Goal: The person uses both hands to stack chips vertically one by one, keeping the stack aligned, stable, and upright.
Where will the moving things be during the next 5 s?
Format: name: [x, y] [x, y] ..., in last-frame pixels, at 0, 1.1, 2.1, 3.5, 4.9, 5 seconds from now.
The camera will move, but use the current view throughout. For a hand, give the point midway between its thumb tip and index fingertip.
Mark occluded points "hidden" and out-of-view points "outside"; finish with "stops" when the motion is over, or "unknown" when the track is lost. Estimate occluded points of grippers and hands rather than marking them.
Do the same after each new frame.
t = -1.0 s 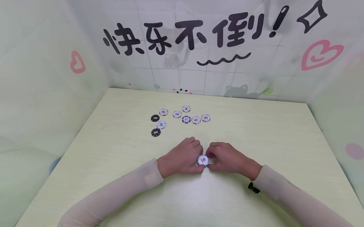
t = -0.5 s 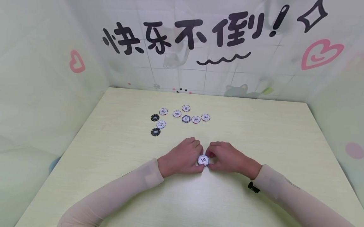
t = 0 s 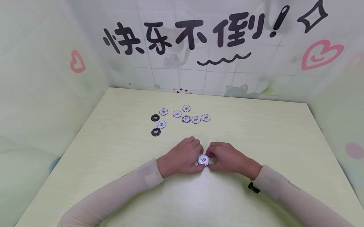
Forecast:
black 100 chip: [156, 132] [156, 132] [156, 131] [174, 136] [187, 146] [188, 146]
left hand: [197, 158] [152, 131] [148, 135] [168, 136] [182, 146] [182, 147]

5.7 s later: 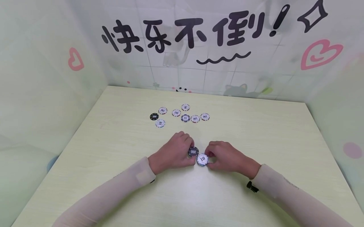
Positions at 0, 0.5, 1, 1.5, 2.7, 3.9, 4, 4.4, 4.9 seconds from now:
black 100 chip: [193, 152] [197, 155] [200, 157] stops
left hand: [188, 152] [192, 155] [195, 157] [196, 158] [180, 142] [156, 123] [155, 123] [153, 124] [153, 126]

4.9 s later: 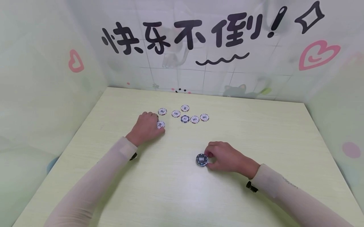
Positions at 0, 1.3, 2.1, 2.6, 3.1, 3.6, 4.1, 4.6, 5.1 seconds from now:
white and blue 10 chip: [161, 125] [171, 130] [177, 134] [179, 136] [181, 138] [183, 140] [186, 143] [192, 148] [197, 154]
left hand: [154, 127] [164, 130] [171, 134] [173, 136] [175, 138] [177, 140] [180, 143] [185, 149] [190, 154]

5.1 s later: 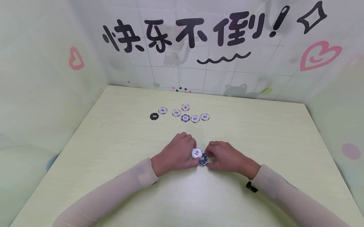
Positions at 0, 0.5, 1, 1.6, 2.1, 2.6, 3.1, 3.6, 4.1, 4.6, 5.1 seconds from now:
white and blue 10 chip: [197, 153] [200, 157] stops
white 100 chip: [205, 117] [205, 117] [205, 117] [205, 117] [205, 117] [205, 117] [205, 117] [205, 117] [206, 119] [208, 121] [208, 125]
left hand: [191, 153] [193, 157] [195, 158] [193, 160] stops
right hand: [202, 161] [202, 161] [202, 161] [202, 161] [206, 138] [205, 120] [201, 117] [200, 118] [202, 119] [203, 122] [204, 125]

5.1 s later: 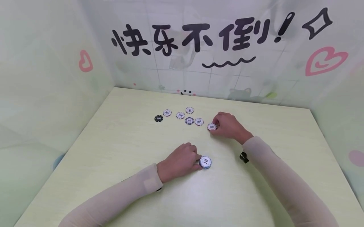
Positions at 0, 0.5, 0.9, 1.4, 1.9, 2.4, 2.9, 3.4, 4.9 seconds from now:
white 100 chip: [212, 127] [213, 130] [213, 133] [213, 140] [211, 147] [207, 153] [205, 157] stops
right hand: [207, 128] [208, 131] [209, 135] [209, 141] [207, 149] [202, 154] [201, 158] [200, 159] [198, 123]

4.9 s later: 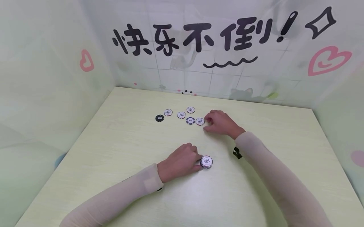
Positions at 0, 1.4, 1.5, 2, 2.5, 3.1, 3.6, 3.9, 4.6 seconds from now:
white 100 chip: [200, 122] [201, 122] [202, 122] [202, 123] [205, 124] [210, 129] [210, 135] [210, 138] [209, 151]
right hand: [200, 124] [197, 123] [197, 123] [198, 124] [201, 125] [206, 130] [207, 137] [206, 140] [205, 153]

